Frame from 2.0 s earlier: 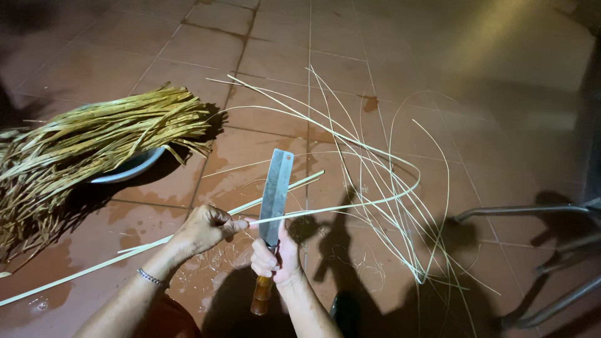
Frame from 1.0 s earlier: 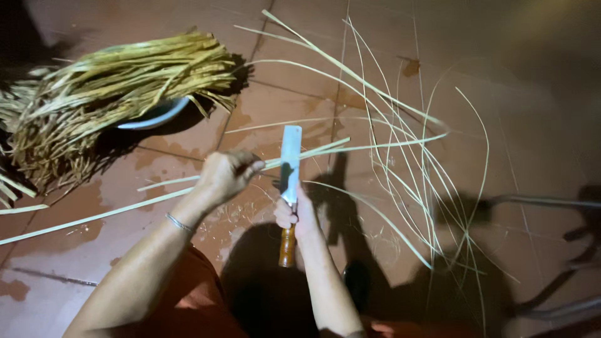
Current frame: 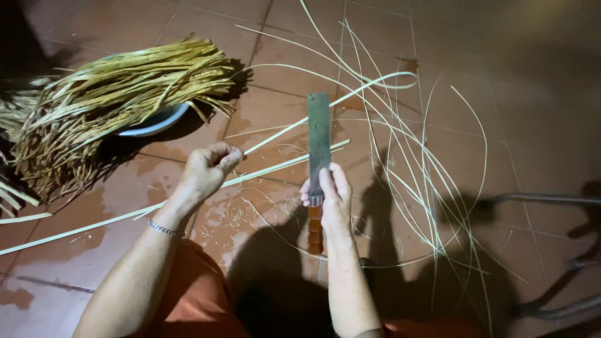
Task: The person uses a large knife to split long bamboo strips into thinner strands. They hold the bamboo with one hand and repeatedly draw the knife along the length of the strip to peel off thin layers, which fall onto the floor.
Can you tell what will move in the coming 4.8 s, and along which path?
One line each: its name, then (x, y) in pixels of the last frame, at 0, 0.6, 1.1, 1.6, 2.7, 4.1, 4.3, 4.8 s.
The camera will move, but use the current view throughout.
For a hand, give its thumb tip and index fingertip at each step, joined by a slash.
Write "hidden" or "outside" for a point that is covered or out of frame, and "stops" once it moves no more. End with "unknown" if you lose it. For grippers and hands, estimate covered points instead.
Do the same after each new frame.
large knife with wooden handle: (317, 175) (195, 208) (164, 215) (175, 196) (217, 182) (189, 213) (188, 224) (183, 222)
long flexible bamboo strip: (362, 88) (268, 96) (188, 108) (173, 163) (208, 172) (156, 159) (164, 165) (173, 168)
left hand: (238, 156)/(240, 161) (165, 208)/(170, 206) (126, 255)/(132, 249) (98, 318)/(103, 308) outside (126, 211)/(126, 211) (133, 210)/(133, 204) (146, 215)/(145, 216)
right hand: (319, 172)/(315, 171) (188, 200)/(184, 186) (148, 211)/(148, 198) (161, 189)/(163, 180) (207, 164)/(208, 165) (163, 196)/(149, 183) (163, 208)/(148, 191) (159, 208)/(154, 193)

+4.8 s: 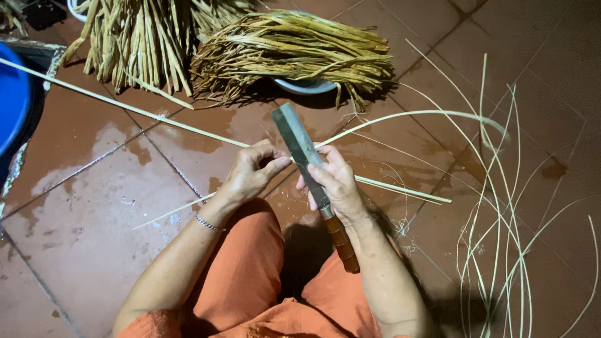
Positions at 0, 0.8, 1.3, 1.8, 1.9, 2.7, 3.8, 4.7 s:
large knife with wooden handle: (316, 188) (332, 180) (318, 188) (317, 191) (325, 187) (311, 194) (328, 187) (345, 179)
long flexible bamboo strip: (333, 138) (325, 142) (314, 149) (315, 150) (316, 150) (313, 152) (311, 154) (302, 154)
left hand: (287, 161)/(284, 161) (273, 163)/(273, 159) (282, 163)/(282, 161) (283, 164)/(283, 163) (281, 164)/(281, 164) (282, 165)/(285, 161) (282, 166)/(285, 161) (269, 168)/(271, 162)
right hand: (310, 165)/(307, 150) (328, 157)/(329, 143) (313, 164)/(311, 152) (314, 166)/(312, 153) (321, 163)/(318, 152) (306, 170)/(304, 156) (323, 162)/(321, 152) (346, 151)/(344, 146)

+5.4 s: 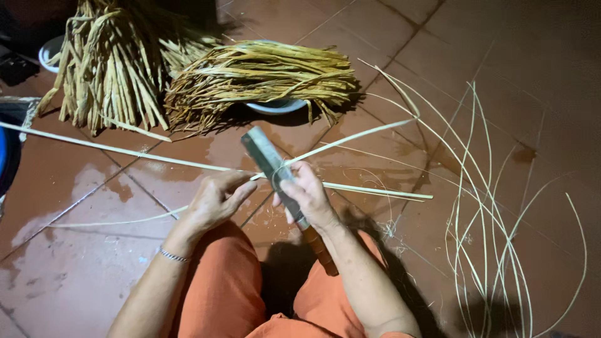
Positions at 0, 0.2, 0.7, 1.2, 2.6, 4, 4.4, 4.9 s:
large knife with wooden handle: (291, 201) (284, 209) (290, 202) (312, 190) (286, 203) (421, 188) (440, 204) (360, 182)
long flexible bamboo strip: (268, 173) (261, 179) (260, 185) (253, 176) (230, 185) (232, 167) (221, 164) (222, 173)
left hand: (249, 186)/(251, 177) (256, 184)/(260, 175) (263, 187)/(268, 181) (250, 183)/(252, 181) (246, 176)/(246, 171) (229, 171)/(228, 166) (218, 169)/(216, 163) (220, 177)/(219, 170)
right hand: (287, 178)/(286, 167) (276, 186)/(273, 175) (284, 180)/(282, 175) (313, 165)/(309, 161) (276, 189)/(290, 144) (452, 173)/(463, 165) (457, 179)/(444, 168) (365, 152)/(355, 133)

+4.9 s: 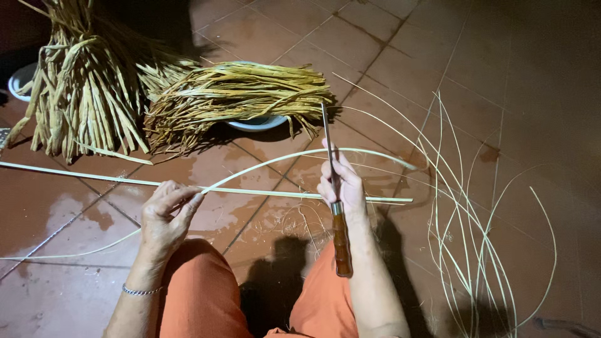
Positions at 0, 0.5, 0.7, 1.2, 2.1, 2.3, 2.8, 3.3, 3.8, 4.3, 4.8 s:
large knife with wooden handle: (335, 191) (295, 214) (291, 215) (296, 215) (304, 211) (296, 215) (317, 202) (346, 193) (332, 200) (300, 205) (275, 218)
long flexible bamboo strip: (202, 192) (177, 255) (182, 255) (190, 250) (182, 251) (182, 245) (181, 248) (246, 209) (161, 213) (248, 182) (190, 228)
left hand: (199, 196)/(198, 190) (251, 196)/(251, 191) (261, 194)/(260, 187) (265, 198)/(259, 196) (258, 205)/(256, 201) (259, 207)/(259, 203) (259, 211)/(258, 206) (250, 212)/(246, 208) (214, 220)/(209, 213) (238, 196)/(237, 184) (257, 191)/(261, 180)
right hand: (337, 162)/(327, 145) (287, 188)/(276, 171) (281, 192)/(275, 173) (290, 192)/(291, 182) (297, 188)/(296, 181) (291, 194)/(288, 187) (316, 178)/(311, 177) (348, 170)/(341, 160) (332, 168)/(322, 163) (290, 180)/(288, 171) (267, 198)/(263, 177)

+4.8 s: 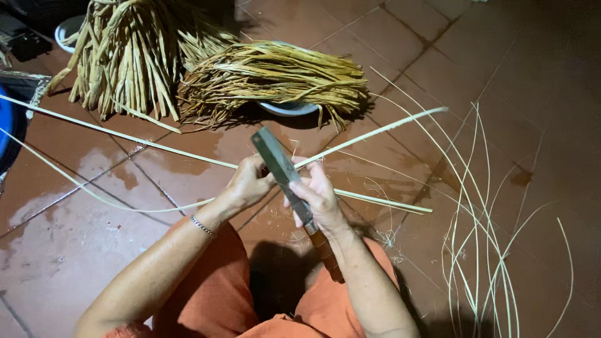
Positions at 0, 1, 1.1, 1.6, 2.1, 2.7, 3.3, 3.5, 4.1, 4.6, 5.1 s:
large knife with wooden handle: (300, 205) (316, 197) (317, 196) (348, 188) (353, 187) (355, 186) (328, 199) (328, 200) (318, 201) stops
long flexible bamboo strip: (216, 199) (225, 197) (226, 197) (231, 191) (227, 196) (219, 184) (241, 192) (245, 189) (247, 187) (248, 188) (243, 191)
left hand: (285, 174)/(291, 164) (285, 180)/(285, 178) (284, 181)/(283, 179) (274, 185)/(274, 183) (279, 176)/(279, 177) (245, 137)/(240, 128) (296, 174)/(295, 172) (298, 177)/(293, 175) (292, 176)/(294, 174) (292, 176)/(297, 170) (292, 176)/(295, 175)
right hand: (295, 183)/(294, 161) (311, 176)/(310, 166) (316, 174)/(315, 165) (353, 163)/(350, 158) (359, 160)/(357, 159) (362, 158)/(360, 155) (325, 174)/(325, 167) (325, 178)/(323, 168) (317, 180)/(315, 169) stops

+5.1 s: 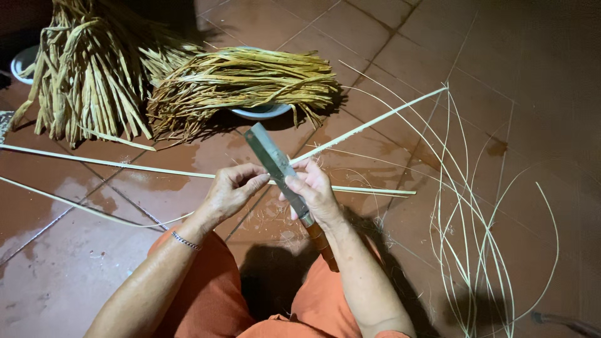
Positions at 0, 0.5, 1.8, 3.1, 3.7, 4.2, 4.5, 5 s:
large knife with wooden handle: (294, 197) (318, 187) (285, 208) (285, 207) (333, 184) (344, 186) (318, 185) (335, 183)
long flexible bamboo strip: (216, 201) (214, 201) (212, 203) (199, 206) (193, 183) (193, 189) stops
left hand: (264, 178)/(268, 177) (261, 180)/(268, 174) (259, 175)/(266, 171) (251, 167)/(256, 166) (241, 152)/(238, 149) (244, 162)/(241, 160) (248, 170)/(243, 168) (247, 169)/(243, 166)
right hand: (289, 178)/(288, 167) (313, 164)/(311, 156) (278, 189)/(270, 158) (277, 190)/(268, 165) (335, 160)/(333, 135) (347, 161)/(345, 134) (314, 166)/(335, 128) (335, 161)/(343, 136)

